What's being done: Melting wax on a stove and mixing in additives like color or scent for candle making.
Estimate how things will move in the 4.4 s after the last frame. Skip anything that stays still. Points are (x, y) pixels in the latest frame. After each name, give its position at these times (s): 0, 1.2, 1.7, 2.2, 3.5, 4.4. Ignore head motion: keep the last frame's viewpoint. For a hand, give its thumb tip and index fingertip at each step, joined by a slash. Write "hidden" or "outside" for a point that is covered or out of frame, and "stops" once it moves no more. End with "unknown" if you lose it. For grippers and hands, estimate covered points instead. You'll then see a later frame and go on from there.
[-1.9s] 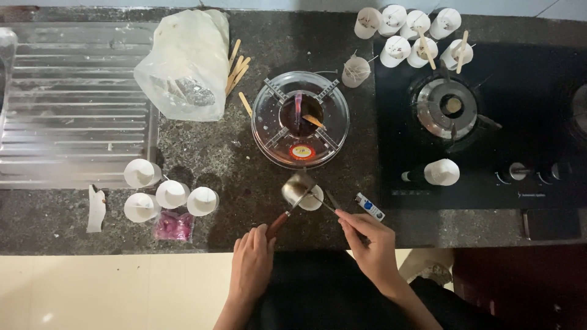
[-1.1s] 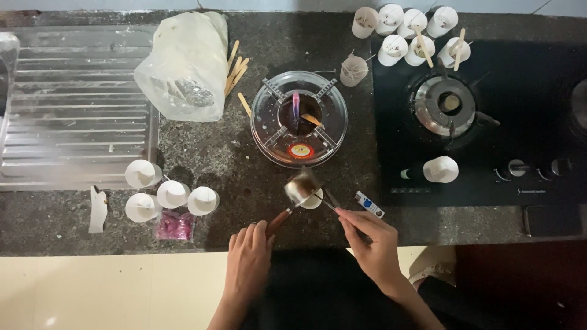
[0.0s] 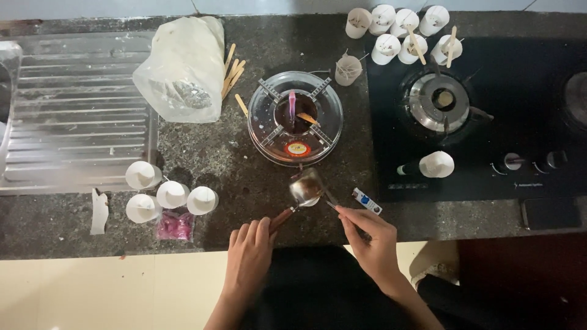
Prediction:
small metal pot with wooden handle: (305, 189) (300, 185) (239, 185) (231, 174) stops
metal spoon: (329, 203) (319, 199) (260, 199) (244, 179) stops
left hand: (274, 235)/(269, 226) (271, 233)/(266, 219) (235, 235)/(244, 233) (235, 219)/(245, 218) (243, 223)/(235, 216) (245, 224)/(237, 218)
right hand: (343, 220)/(338, 206) (335, 221)/(332, 207) (280, 234)/(269, 203) (327, 200)/(328, 188) (315, 192)/(313, 186) (311, 193)/(308, 185)

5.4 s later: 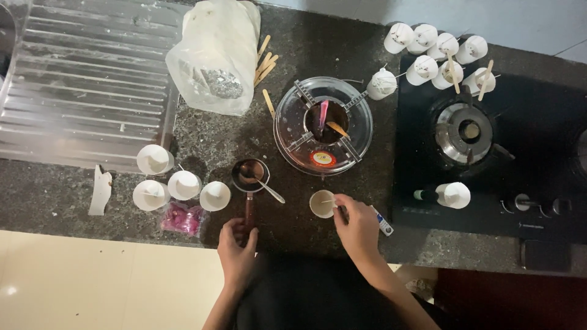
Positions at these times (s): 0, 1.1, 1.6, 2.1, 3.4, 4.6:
right hand: (335, 210)/(336, 196) (390, 233)/(400, 207) unknown

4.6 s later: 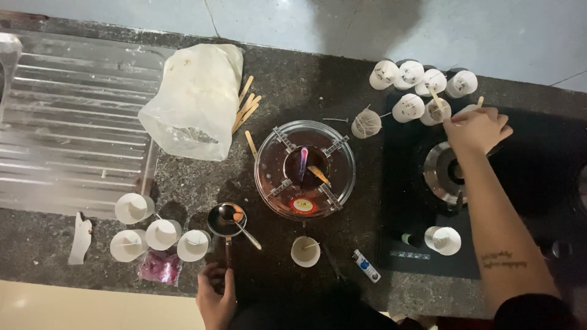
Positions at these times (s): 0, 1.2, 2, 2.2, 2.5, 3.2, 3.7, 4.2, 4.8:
wooden craft stick: (438, 105) (333, 248) (317, 245) (316, 245) (310, 251) (304, 256) (303, 257) (302, 262) (302, 262)
left hand: (229, 271)/(219, 266) (260, 279)/(256, 272) (259, 285)/(256, 279) (260, 285)/(257, 279) (260, 285)/(257, 279) (271, 285)/(268, 274) (271, 287)/(268, 278) (249, 289)/(251, 285) (170, 285)/(158, 287)
right hand: (447, 119)/(452, 120) (345, 271)/(343, 260) (331, 263)/(330, 253) (330, 263)/(328, 254) (328, 267)/(326, 258) (323, 270)/(321, 257) (320, 269)/(319, 256) (338, 271)/(336, 258) (352, 285)/(351, 279)

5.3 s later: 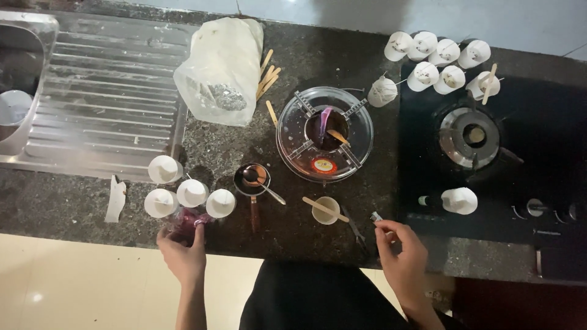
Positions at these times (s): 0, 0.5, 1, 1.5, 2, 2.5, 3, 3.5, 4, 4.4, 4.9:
small bag of red petals: (189, 225) (190, 240) (312, 284) (316, 283) (315, 281) (314, 278) (308, 270) (317, 276) (322, 294) (327, 303) (326, 287)
left hand: (199, 226)/(166, 229) (198, 242)/(183, 234) (308, 292)/(317, 265) (312, 289)/(321, 274) (315, 291)/(317, 270) (314, 284)/(318, 273) (310, 276)/(314, 266) (305, 275)/(294, 233) (335, 291)/(333, 287) (329, 304)/(341, 316) (303, 257)/(314, 227)
right hand: (378, 232)/(377, 223) (374, 239)/(372, 230) (341, 267)/(329, 262) (341, 279)/(339, 275) (340, 281)/(329, 270) (335, 276)/(328, 270) (328, 263)/(321, 260) (342, 270)/(335, 264) (346, 295)/(338, 294) (351, 316)/(343, 318) (353, 300)/(345, 294)

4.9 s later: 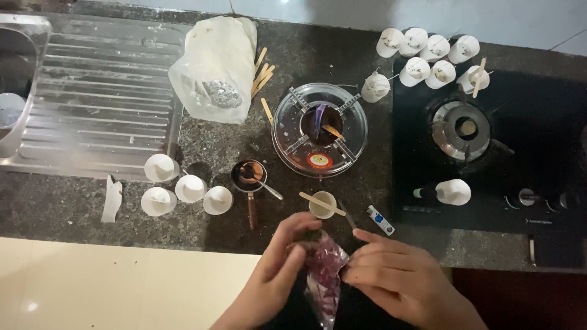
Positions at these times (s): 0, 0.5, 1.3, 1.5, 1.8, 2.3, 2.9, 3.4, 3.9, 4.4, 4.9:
small bag of red petals: (325, 275) (317, 258) (312, 245) (314, 245) (315, 245) (313, 247) (300, 248) (188, 244) (184, 213) (190, 215) (190, 215)
red dried petal: hidden hidden (326, 228) (332, 231) (335, 236) (330, 231) (337, 226) (407, 208) (405, 230) (413, 244) (422, 246)
dark red dried petal: hidden hidden hidden hidden hidden hidden (303, 232) (381, 207) (393, 226) (406, 234) (420, 234)
left hand: (301, 247)/(312, 218) (311, 256)/(307, 238) (300, 244)/(299, 227) (304, 243)/(302, 230) (309, 247)/(307, 231) (305, 246)/(303, 231) (296, 240)/(298, 227) (206, 241)/(176, 238) (205, 213)/(166, 214) (213, 231)/(192, 225) (234, 243)/(228, 234)
right hand: (351, 287)/(343, 281) (337, 260)/(330, 241) (334, 237)/(334, 227) (331, 242)/(331, 232) (330, 254)/(327, 232) (330, 240)/(327, 233) (328, 233)/(327, 233) (401, 216)/(400, 214) (397, 234)/(399, 231) (413, 249)/(415, 246) (422, 248)/(421, 250)

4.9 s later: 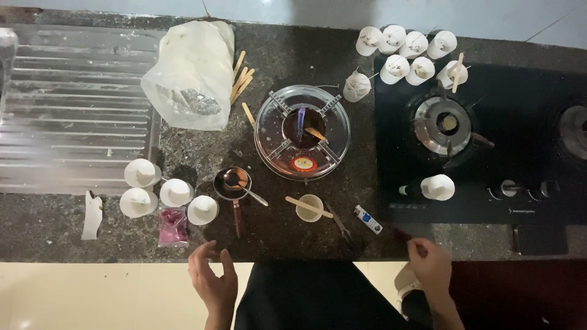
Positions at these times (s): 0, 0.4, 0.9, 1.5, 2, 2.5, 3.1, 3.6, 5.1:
dark scissors: (342, 229) (342, 229) (342, 229) (342, 229) (346, 227) (351, 231) (367, 278) (329, 265) (321, 254)
red dried petal: (410, 242) (403, 238) (393, 227) (299, 238) (284, 240) (286, 232) (294, 233) (308, 231) (305, 221)
left hand: (221, 253)/(214, 244) (227, 250)/(220, 243) (258, 239)/(259, 227) (301, 242)/(301, 242) (285, 241)/(287, 240) (287, 236)/(289, 238) (293, 236)/(293, 234) (305, 234)/(307, 233) (302, 224)/(303, 224)
right hand: (410, 244)/(410, 245) (396, 239)/(400, 226) (400, 231)/(388, 232) (358, 234)/(354, 235) (349, 243)/(354, 237) (355, 246)/(362, 241) (360, 281)/(355, 283) (334, 281)/(340, 298) (326, 268)/(324, 279)

